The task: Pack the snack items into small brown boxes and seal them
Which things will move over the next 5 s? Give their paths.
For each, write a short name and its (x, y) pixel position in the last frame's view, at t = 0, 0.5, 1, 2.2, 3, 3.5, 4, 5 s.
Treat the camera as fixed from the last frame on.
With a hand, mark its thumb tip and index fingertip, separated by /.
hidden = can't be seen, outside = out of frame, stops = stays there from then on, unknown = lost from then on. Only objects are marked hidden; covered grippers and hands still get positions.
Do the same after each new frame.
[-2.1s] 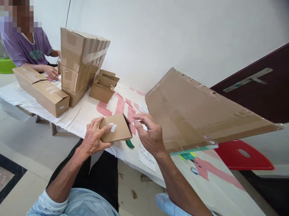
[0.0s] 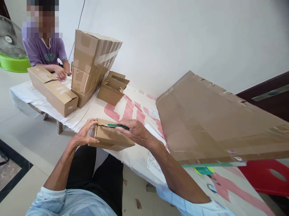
green utility knife: (119, 127) (112, 124) (126, 127) hidden hidden hidden hidden (142, 149)
left hand: (98, 142)/(100, 124) (99, 142)/(100, 123) (100, 142)/(102, 124) (99, 134)/(104, 113) (103, 139)/(104, 115) (103, 141)/(104, 115) (104, 140)/(104, 115) (105, 138)/(105, 115)
right hand: (117, 127)/(112, 127) (113, 124)/(112, 125) (127, 126)/(128, 131) (130, 143)/(127, 146) (132, 136)/(128, 136) (121, 139)/(120, 135) (118, 134)/(117, 135) (120, 135)/(118, 135)

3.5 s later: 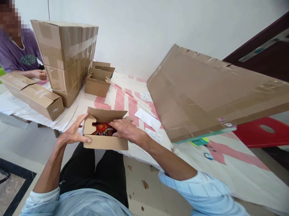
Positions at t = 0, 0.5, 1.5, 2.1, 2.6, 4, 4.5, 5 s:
red snack packet: (104, 130) (102, 129) (105, 129) (111, 126) hidden (108, 98) (112, 91) (177, 79)
left hand: (92, 141)/(90, 113) (92, 139)/(90, 113) (94, 137)/(91, 112) (94, 137)/(91, 112) (100, 131)/(95, 105) (102, 96)/(100, 101) (104, 91)/(101, 94) (135, 88)/(133, 76)
right hand: (113, 133)/(111, 129) (110, 128)/(109, 129) (112, 128)/(110, 129) (115, 118)/(116, 121) unknown

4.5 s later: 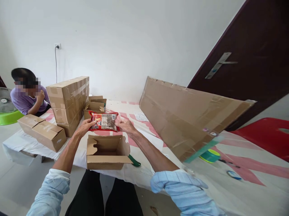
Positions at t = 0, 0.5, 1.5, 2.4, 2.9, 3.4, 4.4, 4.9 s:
small brown cardboard box: (107, 152) (107, 152) (107, 152) (111, 147) (107, 135) (104, 130) (100, 122) (102, 113)
green utility knife: (134, 161) (134, 161) (134, 161) (134, 161) (134, 161) (134, 161) (130, 153) (131, 153)
red snack packet: (104, 121) (130, 114) (105, 118) (101, 119) (101, 119) (101, 119) hidden hidden
left hand: (99, 121)/(98, 123) (115, 119)/(114, 111) (99, 130)/(99, 129) (90, 142)/(91, 141) (90, 149)/(89, 152) (89, 141)/(86, 141) (102, 132)/(99, 136) (104, 121)/(101, 125)
right hand: (112, 123)/(119, 124) (140, 117)/(137, 114) (109, 120)/(109, 121) (124, 134)/(121, 136) (117, 118)/(116, 122) (119, 122)/(115, 124) (132, 160)/(131, 154) (133, 159)/(132, 153)

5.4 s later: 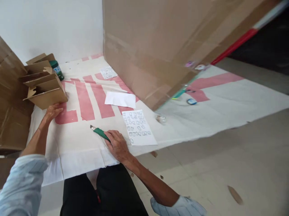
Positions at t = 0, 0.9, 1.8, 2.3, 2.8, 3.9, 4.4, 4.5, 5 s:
small brown cardboard box: (6, 169) (6, 169) (6, 169) (6, 169) (6, 169) (3, 175) (61, 154) (62, 154) (80, 152)
green utility knife: (102, 133) (104, 133) (104, 140) (105, 140) (109, 140) (109, 138) (109, 138) (109, 137) (101, 142)
right hand: (107, 139)/(103, 133) (110, 136)/(107, 130) (111, 141)/(110, 135) (112, 142)/(111, 136) (112, 142)/(110, 134) (112, 142)/(112, 135) (112, 141)/(112, 134) (112, 141)/(112, 134) (101, 142)/(102, 135)

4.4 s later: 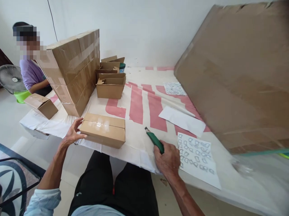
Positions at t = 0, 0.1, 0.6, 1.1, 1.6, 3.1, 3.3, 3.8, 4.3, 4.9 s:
small brown cardboard box: (103, 130) (103, 130) (119, 136) (128, 139) (121, 140) stops
green utility knife: (155, 140) (155, 141) (145, 138) (138, 144) (127, 152) stops
left hand: (88, 137)/(84, 119) (89, 139)/(87, 118) (103, 150)/(98, 124) (113, 156)/(107, 125) (113, 156)/(108, 128) (127, 153)/(119, 125) stops
right hand: (156, 146)/(157, 141) (156, 146)/(158, 141) (151, 138)/(151, 134) (157, 138)/(154, 131) (155, 133)/(153, 129) (125, 130)/(126, 134) (124, 129)/(125, 135) (126, 125)/(123, 130) (125, 128)/(122, 134) (125, 129)/(120, 133)

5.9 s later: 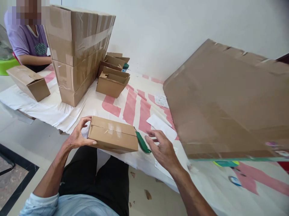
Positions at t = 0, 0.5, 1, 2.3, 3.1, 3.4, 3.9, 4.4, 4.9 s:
small brown cardboard box: (113, 135) (114, 136) (113, 136) (113, 135) (110, 133) (109, 130) (107, 130) (108, 131) (113, 136)
green utility knife: (142, 142) (139, 137) (128, 128) (131, 127) (136, 132) (137, 129) (136, 130) (137, 129) (139, 135)
left hand: (96, 143)/(92, 122) (96, 143)/(89, 126) (95, 144)/(93, 127) (95, 142)/(94, 123) (97, 136)/(96, 117) (98, 135)/(95, 114) (97, 133)/(94, 112) (97, 134)/(95, 113) (97, 136)/(96, 115)
right hand: (145, 136)/(144, 134) (140, 142)/(140, 141) (131, 128)/(128, 130) (130, 125)/(131, 130) (138, 138)/(138, 133) (137, 137)/(139, 131) (138, 135)/(139, 131) (137, 136)/(139, 131) (144, 138)/(142, 135)

